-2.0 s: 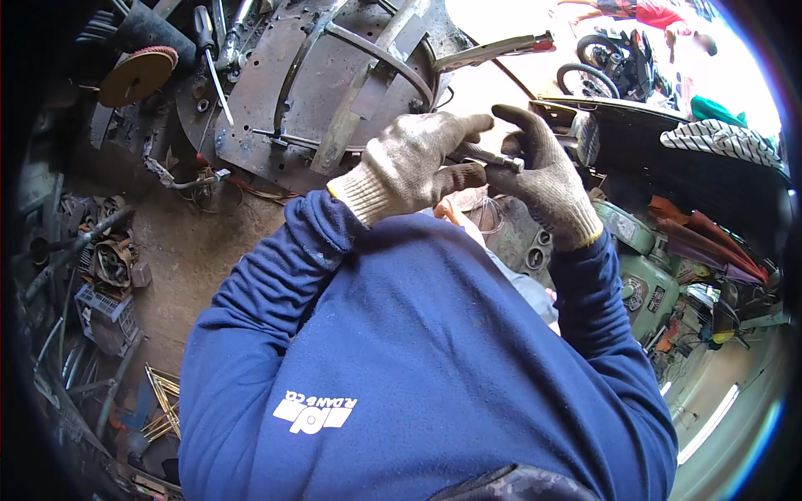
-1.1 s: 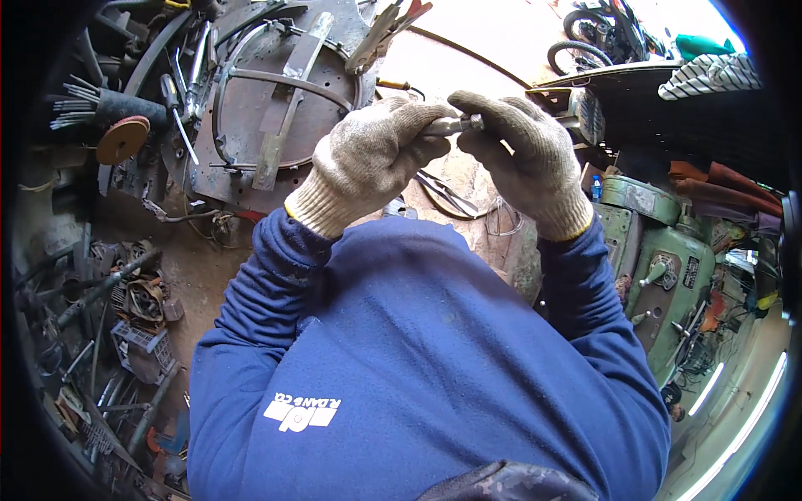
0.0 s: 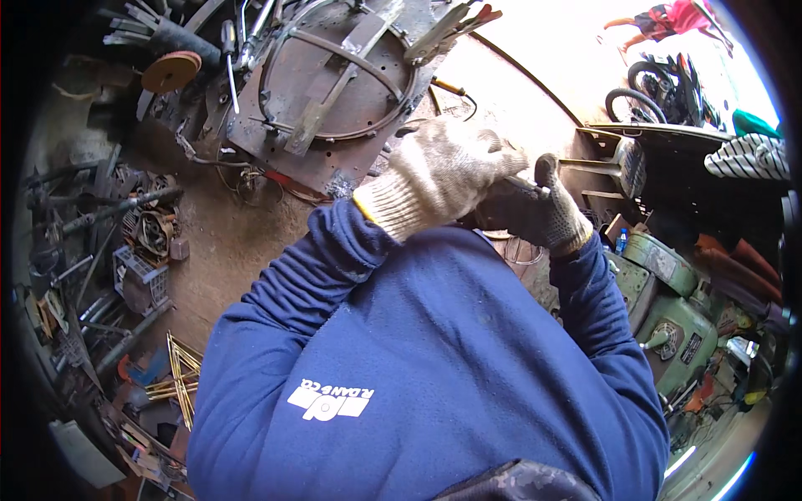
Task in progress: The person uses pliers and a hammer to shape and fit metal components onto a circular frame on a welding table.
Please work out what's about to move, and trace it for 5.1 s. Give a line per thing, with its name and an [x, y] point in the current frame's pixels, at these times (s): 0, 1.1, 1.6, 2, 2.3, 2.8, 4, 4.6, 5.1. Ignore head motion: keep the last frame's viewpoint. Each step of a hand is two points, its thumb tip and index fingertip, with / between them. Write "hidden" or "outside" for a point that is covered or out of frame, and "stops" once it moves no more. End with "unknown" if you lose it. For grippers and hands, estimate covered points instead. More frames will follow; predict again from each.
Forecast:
silver locking pliers: [516, 185] [409, 153] [408, 156] [410, 160] [409, 156] [388, 147] [400, 151] [405, 157] [405, 159]
left hand: [505, 184]/[527, 156] [282, 113]/[244, 96] [305, 123]/[274, 104] [300, 122]/[270, 102] [297, 118]/[257, 97] [291, 132]/[270, 109] [297, 145]/[293, 143] [419, 140]/[440, 176] [361, 172]/[358, 155]
right hand: [551, 152]/[485, 185] [438, 158]/[406, 169] [422, 180]/[409, 188] [429, 188]/[418, 199] [427, 178]/[415, 196] [403, 160]/[398, 187] [418, 167]/[412, 187] [406, 182]/[401, 192] [415, 203]/[407, 203]

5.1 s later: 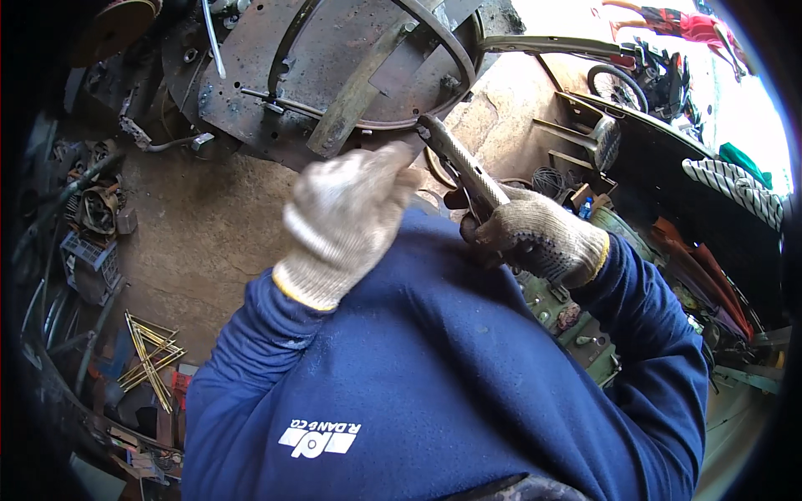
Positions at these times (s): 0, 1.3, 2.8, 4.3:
left hand: [406, 178]/[405, 157] [304, 107]/[286, 107] [489, 164]/[481, 155] [493, 198]/[502, 168]
right hand: [478, 232]/[456, 219] [479, 219]/[455, 226] [463, 213]/[460, 222] [466, 241]/[470, 234]

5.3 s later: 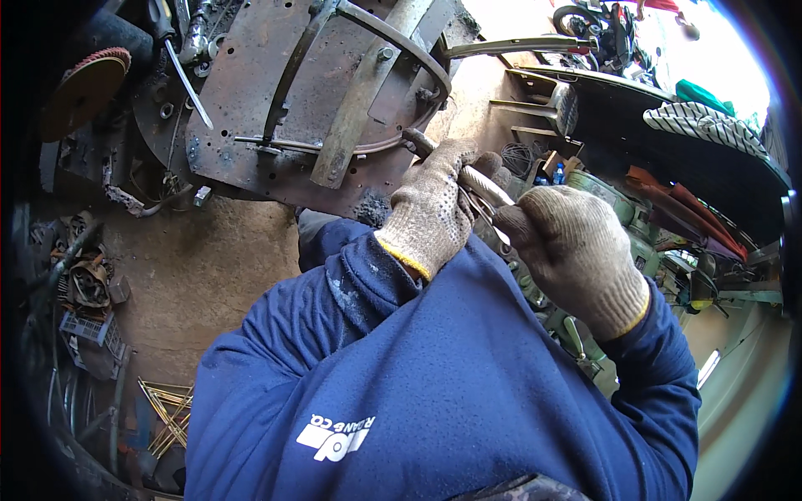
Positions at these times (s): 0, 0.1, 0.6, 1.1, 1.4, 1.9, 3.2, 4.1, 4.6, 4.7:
left hand: [481, 188]/[481, 157] [485, 188]/[482, 156] [478, 187]/[477, 155] [467, 187]/[471, 152] [462, 195]/[466, 156] [492, 189]/[471, 152] [393, 205]/[342, 172] [400, 199]/[375, 170] [384, 197]/[353, 194] [385, 202]/[357, 201]
right hand: [502, 223]/[525, 231] [506, 223]/[528, 224] [511, 209]/[534, 227] [508, 197]/[496, 167] [477, 195]/[464, 199] [475, 230]/[467, 241] [489, 194]/[488, 191] [470, 110]/[473, 118] outside outside

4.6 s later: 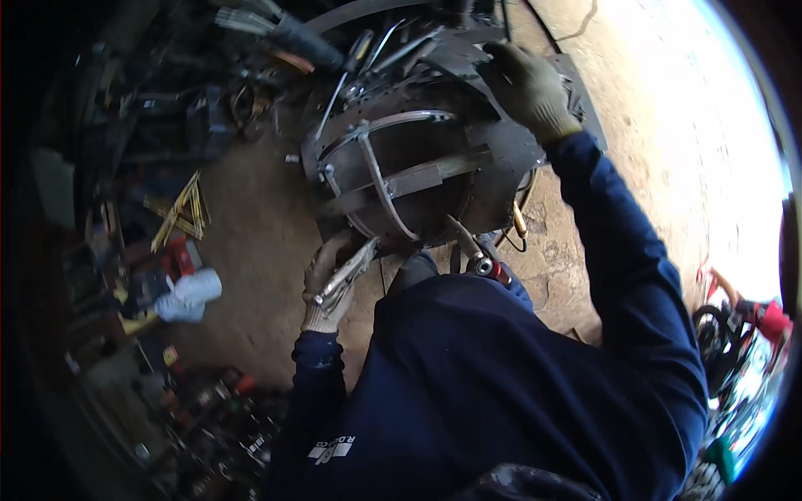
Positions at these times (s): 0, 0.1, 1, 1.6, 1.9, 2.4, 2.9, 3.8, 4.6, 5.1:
ball-peen hammer: [399, 58] [399, 58] hidden [426, 58] [377, 91] [429, 348] [367, 262] [369, 259] [381, 259] [351, 238]
left hand: [356, 258]/[347, 239] [353, 260]/[344, 243] [336, 279]/[318, 256] [353, 205]/[351, 181] [361, 207]/[357, 179] [343, 186]/[319, 152] [356, 157]/[359, 136] stops
right hand: [483, 69]/[486, 46] [448, 50]/[446, 27] [399, 30]/[401, 20] [437, 66]/[462, 76] [409, 116]/[417, 115] [408, 351]/[437, 309] [345, 281]/[364, 278] [343, 274]/[357, 277] [361, 274]/[372, 284] [331, 257]/[346, 260]

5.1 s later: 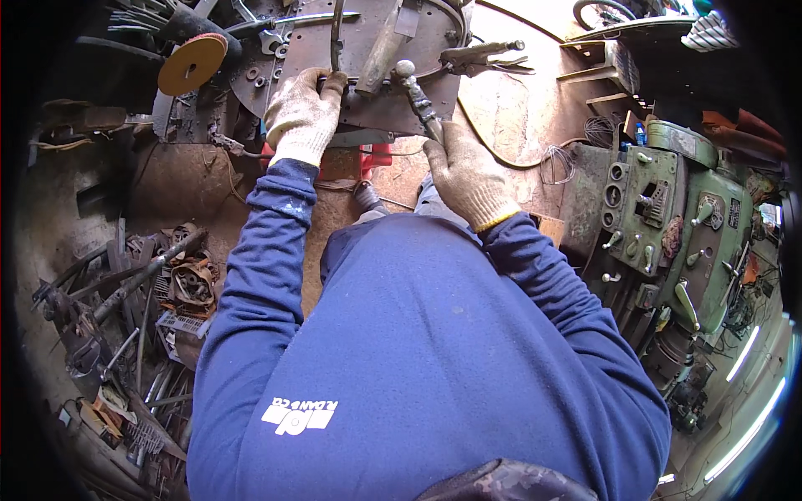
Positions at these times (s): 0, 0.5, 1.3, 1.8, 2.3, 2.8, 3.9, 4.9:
ball-peen hammer: [422, 105] [420, 101] [469, 149] [524, 144] [546, 18] outside outside outside
left hand: [340, 75]/[319, 77] [339, 75]/[320, 77] [369, 93]/[337, 71] [388, 87]/[359, 79] [353, 101]/[320, 104] [329, 135]/[321, 126] [351, 148]/[327, 153] [331, 122]/[311, 152]
right hand: [432, 142]/[441, 136] [430, 140]/[438, 129] [469, 187]/[474, 170] [528, 168]/[528, 155] [554, 45]/[549, 42] outside outside outside

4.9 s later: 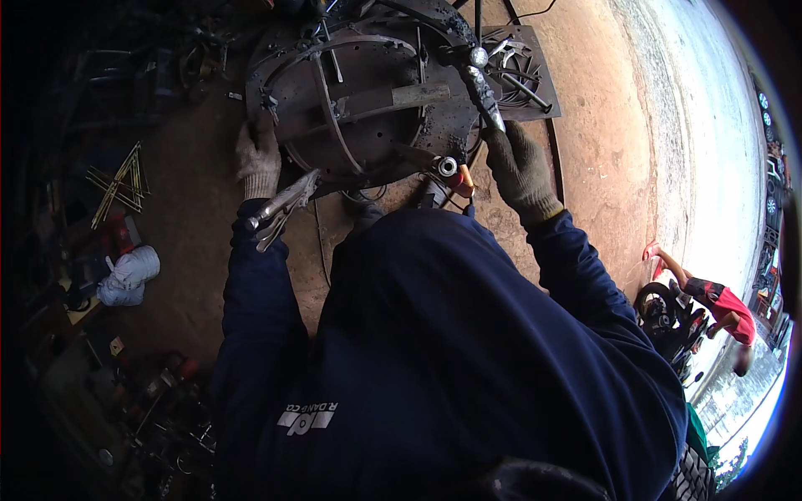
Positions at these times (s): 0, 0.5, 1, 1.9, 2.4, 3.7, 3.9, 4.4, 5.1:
ball-peen hammer: [484, 98] [562, 132] [507, 94] [152, 149] [264, 192] [257, 171] [209, 185] [191, 177] [252, 181]
left hand: [266, 120]/[250, 118] [264, 118]/[249, 116] [259, 126]/[249, 122] [178, 204]/[190, 199] [258, 239]/[262, 237] [261, 215]/[253, 216] [219, 230]/[227, 222] [213, 226]/[223, 226] [244, 224]/[234, 224]
right hand: [488, 135]/[489, 138] [505, 142]/[500, 133] [509, 140]/[498, 133] [431, 57]/[423, 43] [438, 106]/[438, 78] [445, 103]/[440, 77] [445, 102]/[441, 76] [447, 102]/[444, 75] [442, 101]/[437, 76]

